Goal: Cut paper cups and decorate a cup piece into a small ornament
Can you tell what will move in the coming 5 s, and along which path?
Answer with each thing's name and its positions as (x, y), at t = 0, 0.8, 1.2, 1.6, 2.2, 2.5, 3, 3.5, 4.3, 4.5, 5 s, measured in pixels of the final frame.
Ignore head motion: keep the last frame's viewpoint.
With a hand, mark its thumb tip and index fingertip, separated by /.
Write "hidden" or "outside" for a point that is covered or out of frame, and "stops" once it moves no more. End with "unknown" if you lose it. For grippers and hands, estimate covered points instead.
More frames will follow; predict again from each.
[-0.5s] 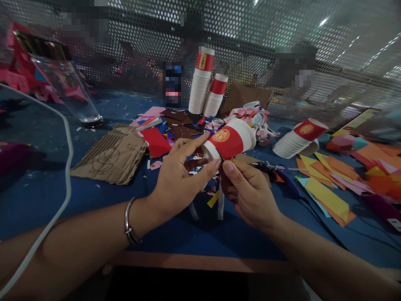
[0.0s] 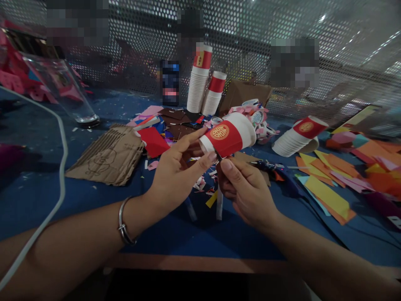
left hand: (217, 155)/(212, 131) (216, 166)/(206, 140) (221, 157)/(206, 142) (221, 157)/(204, 141) (221, 160)/(207, 138) (219, 156)/(208, 134) (218, 160)/(208, 134) (216, 152)/(212, 141) (215, 160)/(200, 145) (214, 159)/(199, 145) (213, 162)/(196, 145)

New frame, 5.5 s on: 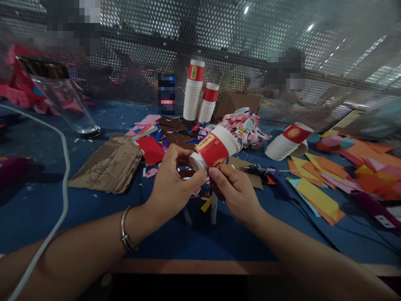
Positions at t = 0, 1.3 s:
red and white paper cup: (216, 148) (226, 142)
left hand: (207, 169)/(193, 159) (203, 178)/(200, 156)
right hand: (209, 169)/(217, 188) (205, 168)/(213, 176)

